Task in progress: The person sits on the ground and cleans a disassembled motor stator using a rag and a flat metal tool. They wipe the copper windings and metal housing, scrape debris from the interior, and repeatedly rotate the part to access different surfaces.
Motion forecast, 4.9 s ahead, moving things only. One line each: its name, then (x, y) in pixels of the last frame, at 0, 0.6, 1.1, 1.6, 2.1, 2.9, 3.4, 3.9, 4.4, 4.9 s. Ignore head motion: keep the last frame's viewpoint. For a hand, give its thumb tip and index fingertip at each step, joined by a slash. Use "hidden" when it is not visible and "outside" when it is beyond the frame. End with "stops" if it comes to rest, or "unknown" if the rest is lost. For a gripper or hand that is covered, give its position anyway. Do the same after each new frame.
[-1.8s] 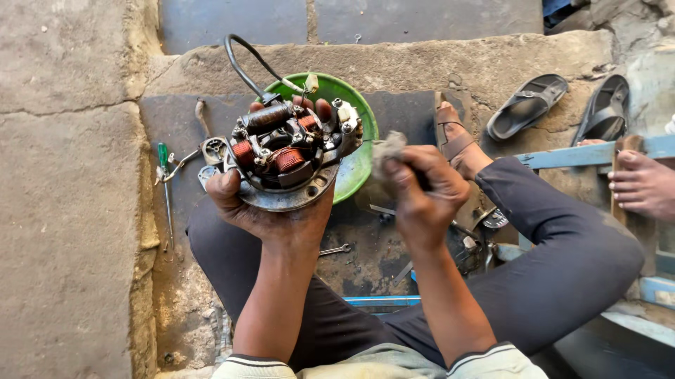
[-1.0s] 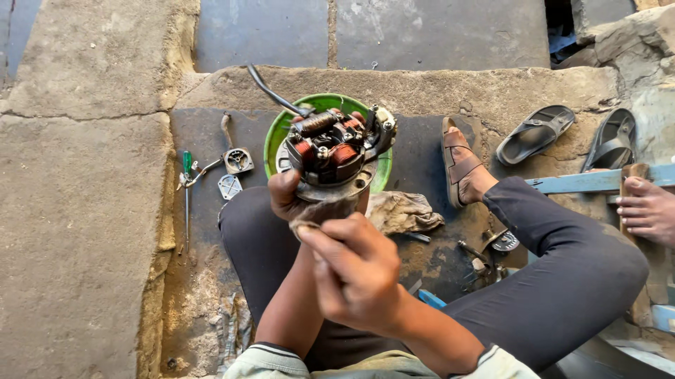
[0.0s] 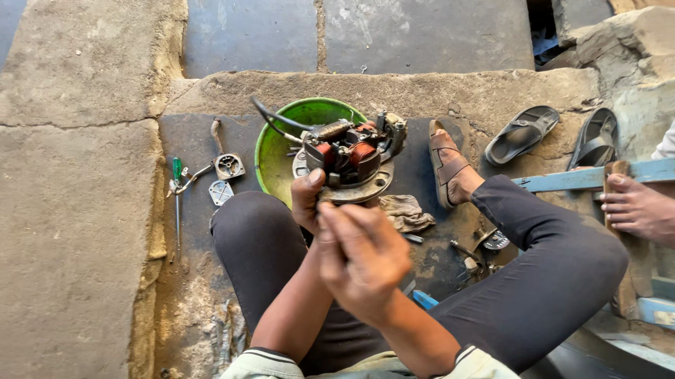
motor stator with copper windings and black cable: (346, 160) (353, 168) (344, 175) (354, 160) (378, 146) (388, 90) (404, 93) (409, 90) (427, 104) (440, 117)
small grey rag: (332, 207) (375, 218) (367, 231) (381, 204) (391, 195) (459, 110) (442, 164) (441, 155) (459, 166) (466, 178)
left hand: (311, 170)/(335, 126) (309, 180)/(336, 128) (305, 194)/(330, 142) (314, 166)/(342, 139) (345, 146)/(368, 128) (325, 95)/(361, 51) (384, 118)/(348, 48) (347, 122)/(354, 58) (392, 94)/(382, 70) (441, 96)/(398, 77)
right hand: (331, 222)/(332, 206) (390, 203)/(403, 191) (381, 214)/(379, 213) (406, 183)/(398, 183) (421, 191)/(406, 178) (474, 116)/(496, 108) (457, 135)/(467, 142) (448, 133)/(487, 129) (476, 165)/(512, 159) (482, 170)/(501, 172)

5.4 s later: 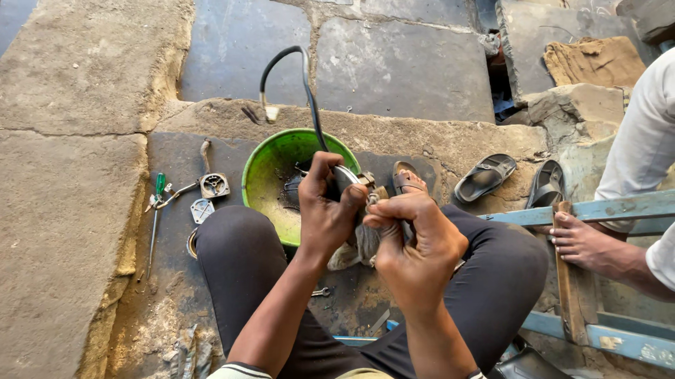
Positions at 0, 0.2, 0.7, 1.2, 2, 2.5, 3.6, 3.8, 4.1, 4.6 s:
motor stator with copper windings and black cable: (355, 189) (364, 215) (368, 213) (365, 206) (372, 232) (360, 214) (344, 205) (351, 206) (353, 198) (395, 202)
small grey rag: (371, 223) (369, 219) (417, 227) (374, 247) (372, 199) (391, 206) (378, 211) (399, 211) (349, 208) (434, 187)
left hand: (364, 185)/(347, 170) (355, 180)/(358, 188) (328, 165)/(348, 180) (331, 160)/(348, 179) (359, 191)/(368, 186) (350, 181)/(329, 110) (318, 135)/(332, 164) (328, 140)/(341, 168) (336, 140)/(345, 172) (380, 288)/(403, 157)
right hand: (385, 203)/(386, 202) (380, 187)/(381, 187) (447, 210)/(470, 220) (384, 232)/(378, 224) (385, 197)/(393, 183) (383, 230)/(396, 219) (391, 220)/(393, 219) (410, 214)/(421, 207) (365, 229)/(356, 213) (442, 191)/(466, 197)

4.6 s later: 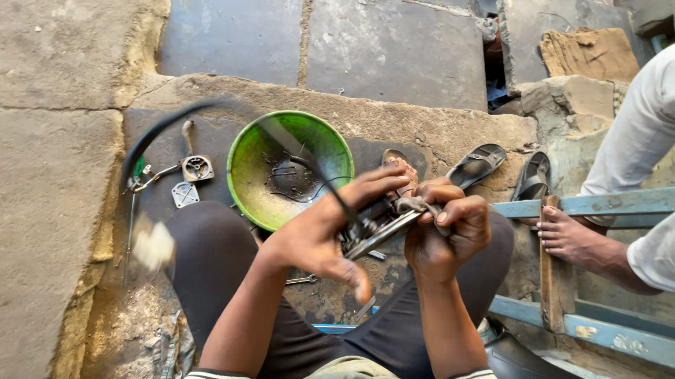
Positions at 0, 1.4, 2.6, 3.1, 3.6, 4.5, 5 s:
motor stator with copper windings and black cable: (380, 223) (355, 196) (342, 189) (354, 192) (380, 191) (368, 194) (359, 182)
small grey rag: (417, 206) (410, 198) (383, 237) (396, 222) (417, 220) (436, 164) (400, 178)
left hand: (363, 307)/(389, 185) (359, 244)/(359, 154) (367, 227)/(346, 156) (365, 229)/(378, 171) (373, 226)/(399, 167) (390, 239)/(374, 157) (380, 221)/(358, 145)
right hand: (424, 212)/(444, 217) (417, 203)/(436, 191) (381, 237)/(385, 226) (403, 215)/(405, 210) (418, 193)/(424, 190) (476, 140)/(474, 140) (424, 170)/(424, 166)

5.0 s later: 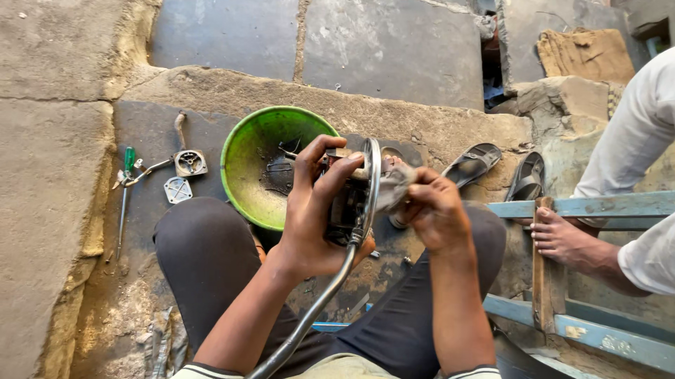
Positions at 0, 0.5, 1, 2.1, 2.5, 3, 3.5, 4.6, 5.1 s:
motor stator with copper windings and black cable: (352, 196) (345, 191) (330, 185) (355, 189) (359, 194) (385, 211) (377, 213) (373, 202) (386, 208)
small grey rag: (394, 187) (429, 179) (411, 181) (432, 231) (437, 231) (443, 215) (453, 242) (479, 298) (478, 254)
left hand: (373, 234)/(352, 162) (366, 226)/(340, 154) (359, 223)/(325, 146) (358, 226)/(372, 162) (359, 240)/(378, 172) (388, 258)/(405, 185) (378, 258)/(392, 181) (377, 236)/(395, 189) (385, 248)/(412, 196)
right hand: (418, 180)/(418, 175) (457, 173)/(437, 163) (455, 163)/(430, 152) (412, 259)/(408, 200) (446, 223)/(427, 199) (465, 203)/(445, 181) (490, 227)/(470, 194) (553, 334)/(536, 308) (533, 237)/(475, 221)

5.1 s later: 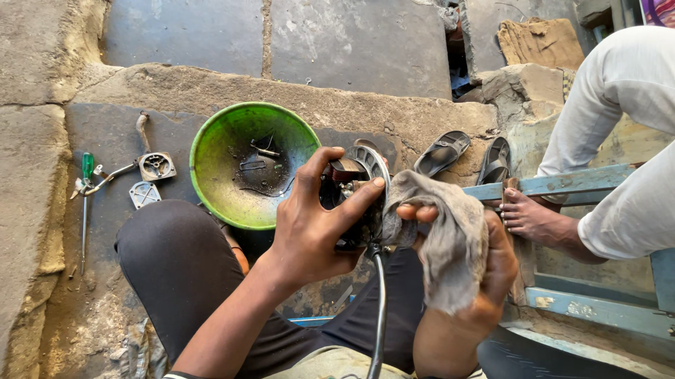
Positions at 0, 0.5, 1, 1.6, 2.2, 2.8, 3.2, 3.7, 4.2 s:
motor stator with copper windings and black cable: (355, 196) (355, 193) (352, 184) (340, 177) (356, 177) (321, 150) (332, 154) (336, 160) (327, 157)
small grey rag: (445, 234) (425, 215) (414, 188) (378, 212) (407, 149) (365, 176) (376, 170) (358, 164) (339, 170)
left hand: (358, 236)/(379, 181) (353, 228)/(380, 182) (348, 213)/(382, 182) (345, 211)/(369, 173) (359, 220)/(378, 161) (343, 189)/(335, 113) (344, 193)/(343, 118) (346, 207)/(344, 121) (343, 201)/(335, 114)
right hand: (493, 213)/(440, 202) (404, 224)/(425, 211) (398, 211)/(442, 204) (384, 215)/(431, 196) (458, 151)/(456, 133) (397, 154)/(403, 145) (408, 163)/(421, 150) (371, 152)/(385, 150) (351, 167)/(354, 180)

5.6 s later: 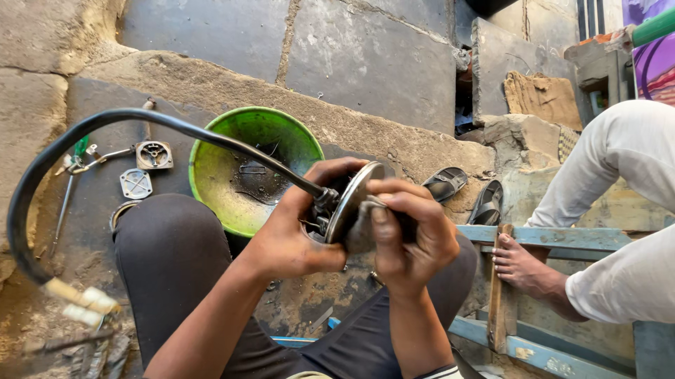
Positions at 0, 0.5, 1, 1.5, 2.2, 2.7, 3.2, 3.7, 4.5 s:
motor stator with copper windings and black cable: (344, 206) (344, 211) (344, 214) (344, 216) (350, 218) (301, 183) (267, 163) (285, 126) (328, 156)
small grey rag: (363, 225) (365, 239) (363, 243) (384, 208) (380, 183) (362, 175) stops
left hand: (340, 252)/(361, 163) (348, 259)/(367, 173) (346, 266)/(366, 175) (338, 265)/(372, 181) (340, 266)/(367, 188) (294, 236)/(297, 169) (293, 236)/(301, 188) (293, 143)/(299, 123) (320, 203)/(335, 132)
right hand: (377, 206)/(386, 201) (357, 207)/(372, 196) (356, 214)/(375, 201) (399, 195)/(415, 189) (373, 183)/(376, 173) (343, 223)/(344, 221) (323, 278)/(337, 264) (320, 265)/(327, 269) (312, 205)/(310, 196)

